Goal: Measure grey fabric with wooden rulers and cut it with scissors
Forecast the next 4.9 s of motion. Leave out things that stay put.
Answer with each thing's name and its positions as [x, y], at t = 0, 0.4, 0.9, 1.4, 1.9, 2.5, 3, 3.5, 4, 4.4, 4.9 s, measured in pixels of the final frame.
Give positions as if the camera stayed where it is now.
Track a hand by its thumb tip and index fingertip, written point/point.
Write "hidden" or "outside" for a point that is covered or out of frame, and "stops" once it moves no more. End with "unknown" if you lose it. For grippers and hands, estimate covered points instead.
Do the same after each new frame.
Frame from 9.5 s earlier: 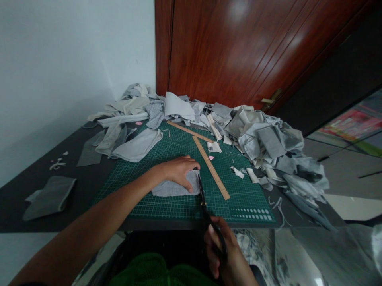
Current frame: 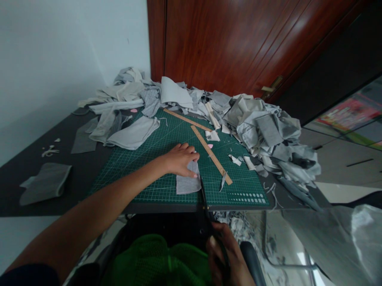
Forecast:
black tailor scissors: [208, 216] [208, 213] [206, 214] [206, 214] [206, 214] [206, 209] [205, 206] stops
left hand: [195, 177]/[194, 164] [195, 177]/[194, 164] [195, 178]/[194, 164] [194, 172]/[194, 164] [194, 165]/[193, 164] [190, 168]/[193, 163] stops
right hand: [210, 234]/[209, 229] [209, 229]/[208, 224] [207, 231]/[206, 225] [206, 232]/[206, 225] [206, 232]/[206, 226] [209, 226]/[208, 222] [205, 221]/[207, 215] stops

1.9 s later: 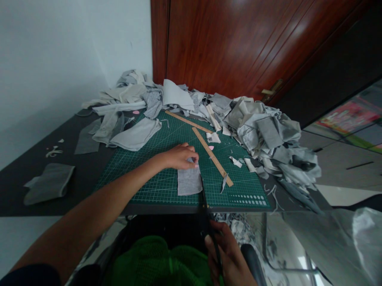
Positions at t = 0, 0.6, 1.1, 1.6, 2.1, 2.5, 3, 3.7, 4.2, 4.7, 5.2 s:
black tailor scissors: [207, 215] [208, 211] [207, 208] [206, 207] [206, 208] [205, 207] [205, 207] [207, 200] [206, 200] [206, 200] [205, 195]
right hand: [208, 234]/[207, 227] [211, 227]/[210, 224] [207, 222]/[208, 216] [208, 222]/[209, 217] [208, 222]/[207, 219] [207, 223]/[206, 219] [208, 224]/[207, 219] [206, 210]/[207, 208] [207, 210]/[206, 209] [206, 211]/[207, 207] [207, 202]/[207, 203]

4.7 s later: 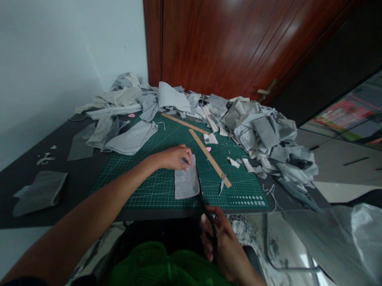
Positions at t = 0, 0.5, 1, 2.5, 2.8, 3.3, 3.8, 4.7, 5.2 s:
black tailor scissors: [204, 203] [203, 198] [202, 197] [202, 192] [200, 190] [201, 190] [201, 188] [200, 184] [200, 184]
right hand: [204, 215]/[205, 211] [205, 206]/[206, 206] [202, 203]/[203, 203] [202, 198]/[205, 199] [199, 193]/[202, 195] [198, 194]/[201, 196] [201, 191]/[204, 193] [199, 188]/[202, 190] [199, 188]/[202, 190]

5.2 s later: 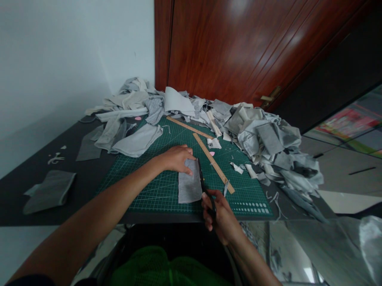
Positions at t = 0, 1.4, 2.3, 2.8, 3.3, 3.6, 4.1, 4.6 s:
black tailor scissors: [205, 188] hidden [223, 227] [221, 225] [219, 224] stops
left hand: [191, 175]/[194, 164] [192, 167]/[197, 161] [198, 187]/[204, 177] [200, 181]/[201, 174] [200, 187]/[205, 175] stops

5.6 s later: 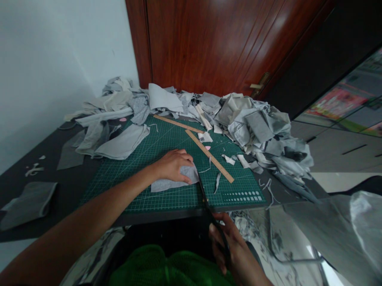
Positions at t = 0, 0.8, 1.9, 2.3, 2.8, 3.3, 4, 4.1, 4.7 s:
black tailor scissors: [208, 209] [208, 209] [205, 202] [205, 201] [205, 202] [205, 203] [203, 196] stops
right hand: [211, 223]/[211, 220] [210, 226]/[209, 221] [206, 213]/[208, 211] [207, 214]/[209, 212] [206, 215]/[209, 212] [206, 216]/[208, 213] [204, 207]/[207, 206] stops

